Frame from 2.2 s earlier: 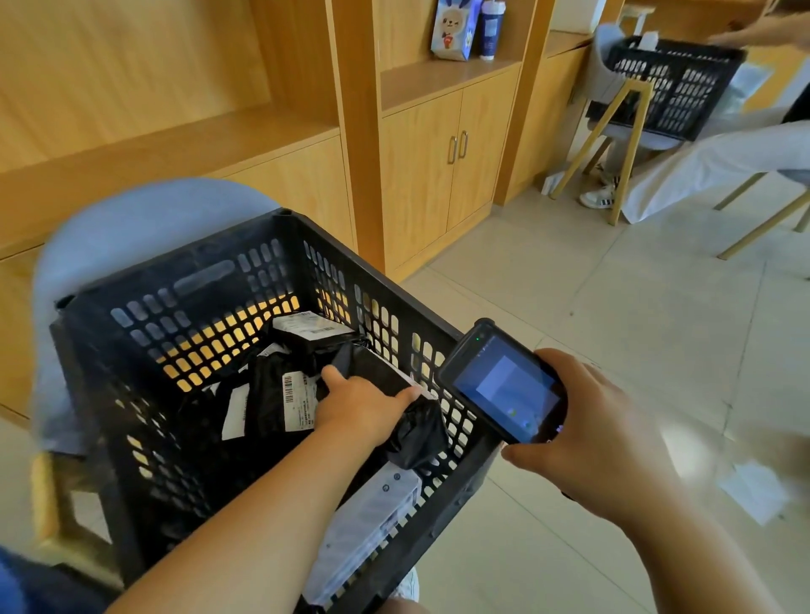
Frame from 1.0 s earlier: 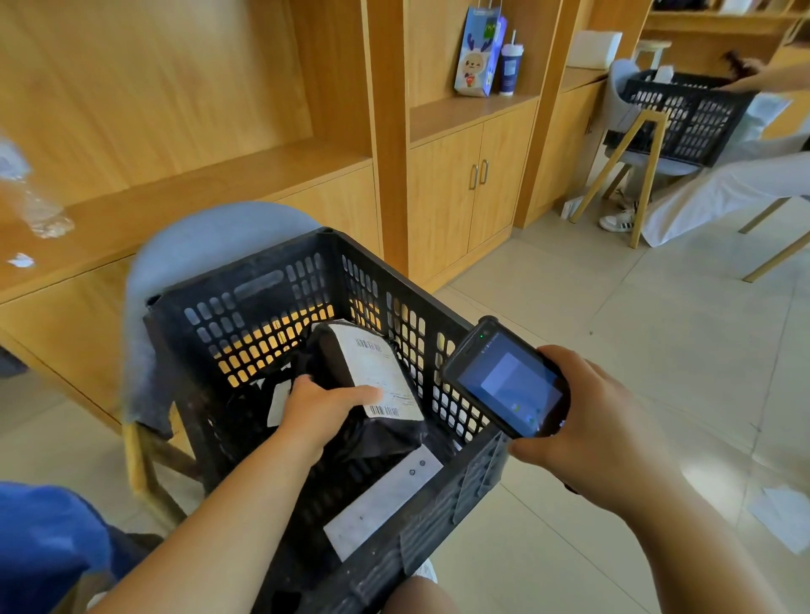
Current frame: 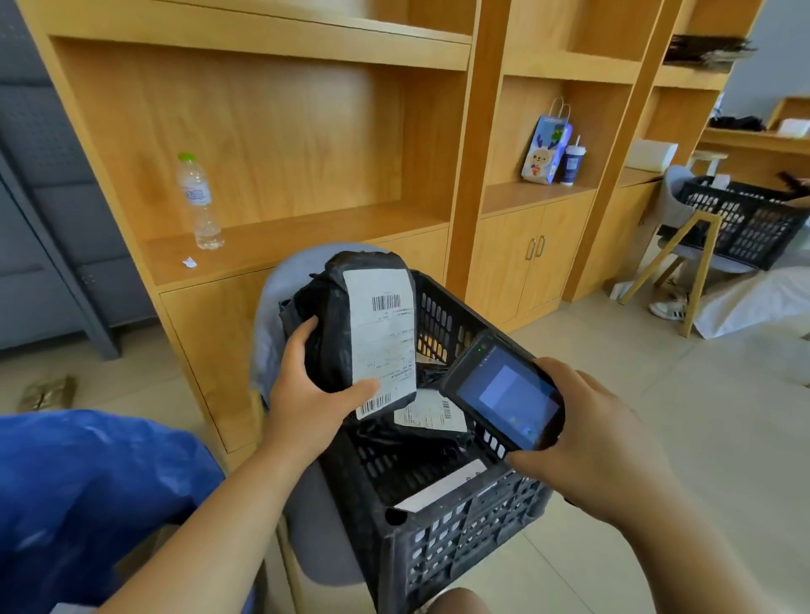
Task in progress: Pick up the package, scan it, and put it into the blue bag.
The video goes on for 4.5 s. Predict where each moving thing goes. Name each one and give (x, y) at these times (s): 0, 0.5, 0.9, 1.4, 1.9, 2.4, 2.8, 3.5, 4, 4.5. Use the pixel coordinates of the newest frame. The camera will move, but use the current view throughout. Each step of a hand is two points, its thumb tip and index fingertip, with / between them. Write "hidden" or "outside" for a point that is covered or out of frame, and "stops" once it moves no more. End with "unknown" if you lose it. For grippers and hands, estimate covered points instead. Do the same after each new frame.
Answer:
black handheld scanner: (505, 394) (395, 414) (288, 452) (301, 456) (478, 389) (516, 357) (511, 336) (515, 345) (473, 399) (442, 417)
bulky black package with white label: (362, 332) (229, 380) (109, 471) outside hidden hidden hidden hidden hidden hidden
narrow black package with white label: (411, 363) (411, 363) (411, 363) (411, 363) (411, 363) (411, 363) (416, 366) (413, 338) (348, 323) (305, 329)
left hand: (374, 383)/(319, 315) (256, 433)/(186, 365) (134, 517)/(61, 468) (134, 562)/(120, 562) (353, 398)/(346, 398) (430, 374)/(408, 368) (421, 362)/(398, 370) (403, 353)/(400, 348) (334, 390)/(316, 353) (298, 401)/(273, 362)
right hand: (507, 460)/(527, 362) (401, 498)/(415, 377) (299, 535)/(308, 405) (308, 538)/(320, 408) (480, 451)/(498, 360) (518, 395)/(535, 336) (512, 371)/(527, 318) (517, 384)/(535, 324) (478, 453)/(494, 365) (452, 479)/(456, 384)

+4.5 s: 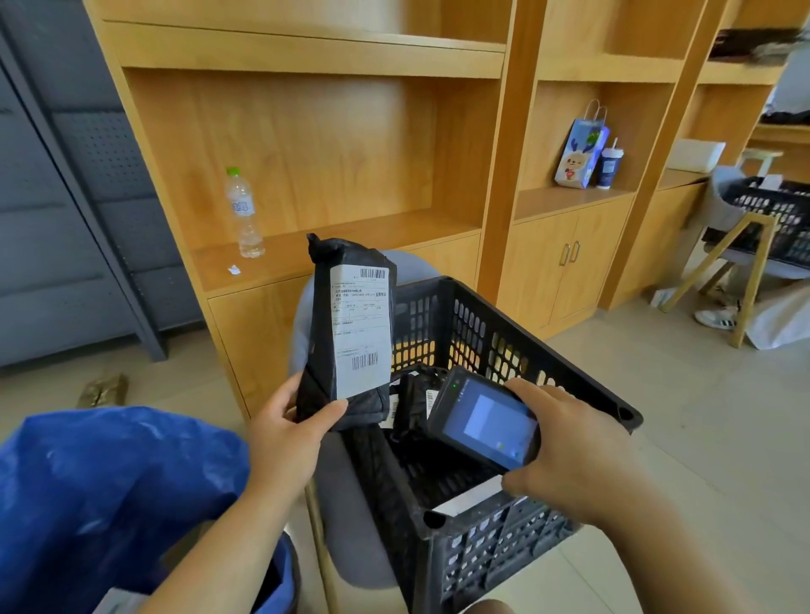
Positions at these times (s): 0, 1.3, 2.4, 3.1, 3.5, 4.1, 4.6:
black handheld scanner: (485, 422) (372, 430) (519, 369) (527, 369) (551, 374) (545, 393) (535, 400)
narrow black package with white label: (351, 332) outside hidden hidden hidden hidden hidden
black package with long white label: (419, 408) (419, 408) (419, 408) (476, 436) (474, 410) (413, 334) (394, 333)
left hand: (343, 401)/(320, 363) (185, 548)/(180, 564) (443, 395)/(431, 368) (460, 425)/(446, 418) (460, 412)/(451, 401) (390, 368)/(377, 363) (374, 372)/(360, 366)
right hand: (496, 483)/(499, 389) (383, 495)/(389, 393) (524, 402)/(536, 349) (527, 399)/(545, 349) (549, 410)/(577, 354) (543, 442)/(571, 363) (533, 453)/(564, 371)

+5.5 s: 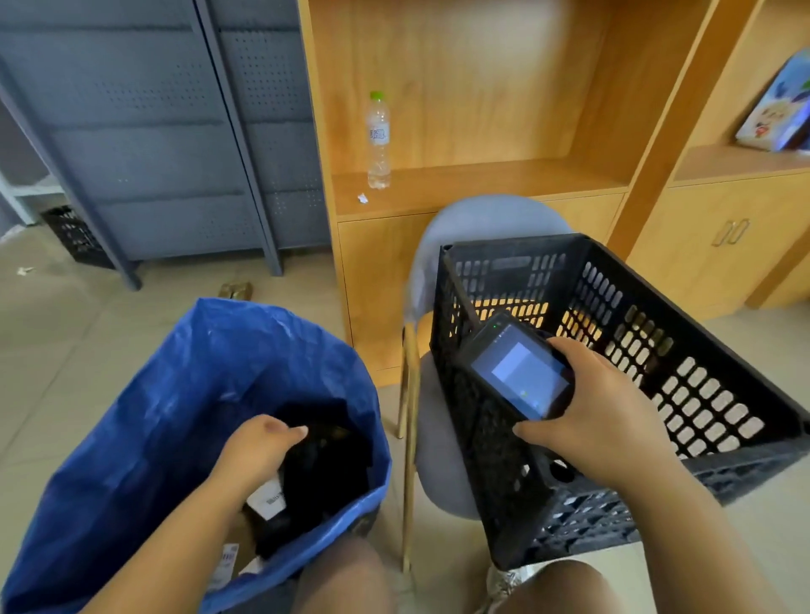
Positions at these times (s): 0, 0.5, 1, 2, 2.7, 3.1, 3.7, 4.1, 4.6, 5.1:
black handheld scanner: (516, 368) (627, 356) (680, 350) (651, 341) (686, 344) (670, 340) (614, 343) (514, 355) (566, 355) (678, 337)
flat black mailer with white label: (525, 377) (525, 377) (525, 377) (533, 402) (548, 286) (518, 272) (454, 302) (297, 398) (312, 493) hidden
left hand: (305, 428)/(282, 444) (470, 342)/(464, 349) (557, 357)/(547, 348) (542, 389)/(535, 377) (532, 296)/(536, 284) (507, 291)/(505, 275) (438, 320)/(428, 309) (287, 400)/(269, 389) (395, 373)/(390, 370) (554, 359)/(549, 342)
right hand: (513, 430)/(541, 341) (614, 414)/(658, 335) (670, 391)/(712, 328) (646, 367)/(676, 328) (678, 382)/(723, 325) (668, 395)/(703, 307) (614, 408)/(651, 308) (517, 419)/(539, 322) (565, 419)/(593, 325) (668, 386)/(707, 318)

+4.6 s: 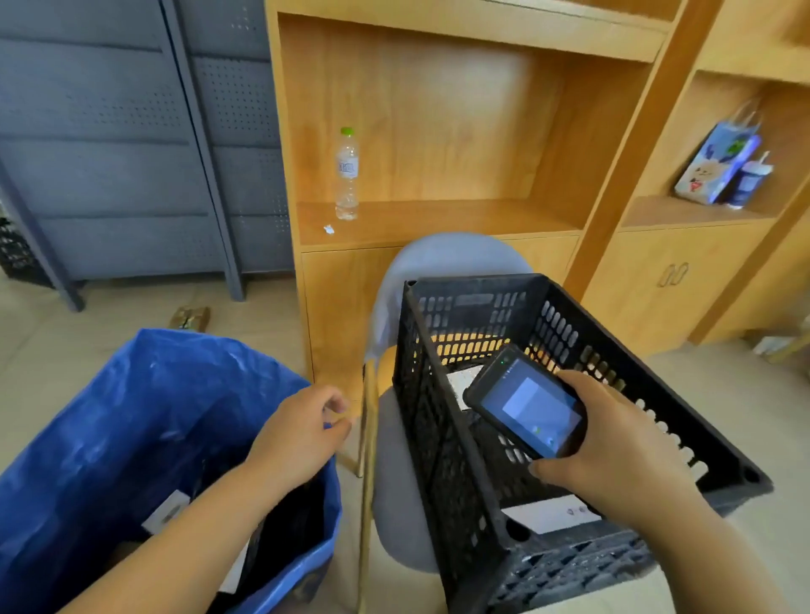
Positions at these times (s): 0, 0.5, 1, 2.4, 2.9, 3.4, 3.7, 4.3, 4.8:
black handheld scanner: (526, 404) (632, 384) (635, 404) (582, 394) (534, 400) (543, 403) (566, 409) (581, 438) (520, 421)
white cardboard box: (551, 514) (551, 514) (546, 519) (478, 408) (460, 403) (454, 403) (454, 380) (442, 351) (377, 400)
left hand: (354, 417)/(349, 415) (517, 400)/(513, 382) (569, 543)/(558, 470) (424, 458)/(462, 408) (466, 429)/(450, 392) (401, 390)/(404, 377) (408, 398)/(400, 375) (410, 384)/(375, 340) (331, 406)/(319, 387)
right hand: (525, 472)/(552, 373) (624, 434)/(658, 366) (632, 444)/(658, 388) (562, 450)/(608, 380) (520, 454)/(566, 379) (529, 456)/(573, 388) (548, 466)/(597, 392) (575, 500)/(608, 417) (518, 492)/(546, 397)

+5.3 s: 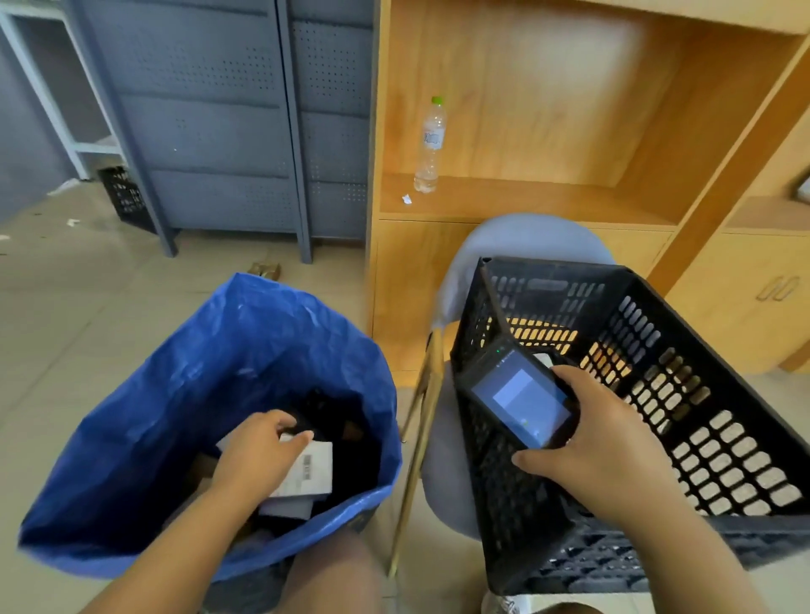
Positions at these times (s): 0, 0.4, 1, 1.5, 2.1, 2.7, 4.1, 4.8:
black handheld scanner: (516, 394) (617, 387) (695, 383) (678, 386) (691, 386) (749, 386) (569, 385) (561, 366)
white cardboard box: (291, 467) (318, 496) stops
wide black mailer with white label: (526, 375) (526, 375) (526, 375) (517, 386) (531, 411) (593, 319) (386, 383) (334, 446)
left hand: (311, 432)/(295, 422) (458, 377)/(447, 376) (574, 385)/(560, 366) (524, 366)/(516, 352) (550, 387)/(540, 377) (605, 314)/(592, 288) (373, 384)/(367, 372) (360, 414)/(345, 404)
right hand: (513, 462)/(544, 374) (605, 446)/(643, 370) (686, 418)/(724, 371) (674, 408)/(697, 373) (692, 409)/(716, 365) (745, 425)/(797, 382) (560, 450)/(601, 359) (561, 426)/(585, 338)

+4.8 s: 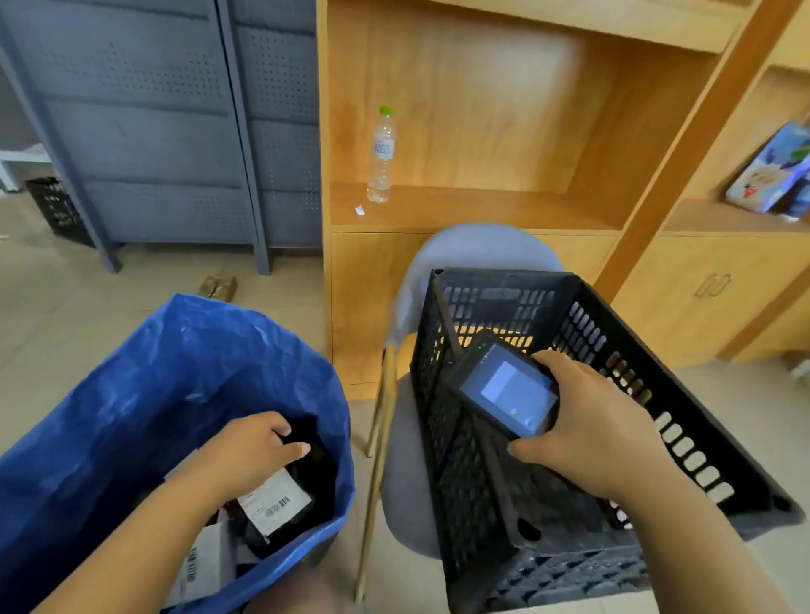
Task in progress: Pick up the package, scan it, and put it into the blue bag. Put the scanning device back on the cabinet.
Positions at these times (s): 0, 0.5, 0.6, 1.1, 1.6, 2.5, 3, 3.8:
black handheld scanner: (505, 386) (589, 328) (600, 323) (706, 305) outside outside outside outside
left hand: (307, 444)/(292, 435) (438, 348)/(423, 348) (453, 336)/(432, 337) (538, 314)/(515, 310) (761, 363)/(715, 360) (797, 259)/(770, 258) outside/(809, 124) outside/(804, 53)
right hand: (506, 449)/(528, 355) (597, 367)/(609, 302) (610, 359)/(619, 303) (727, 333)/(733, 308) outside outside outside outside

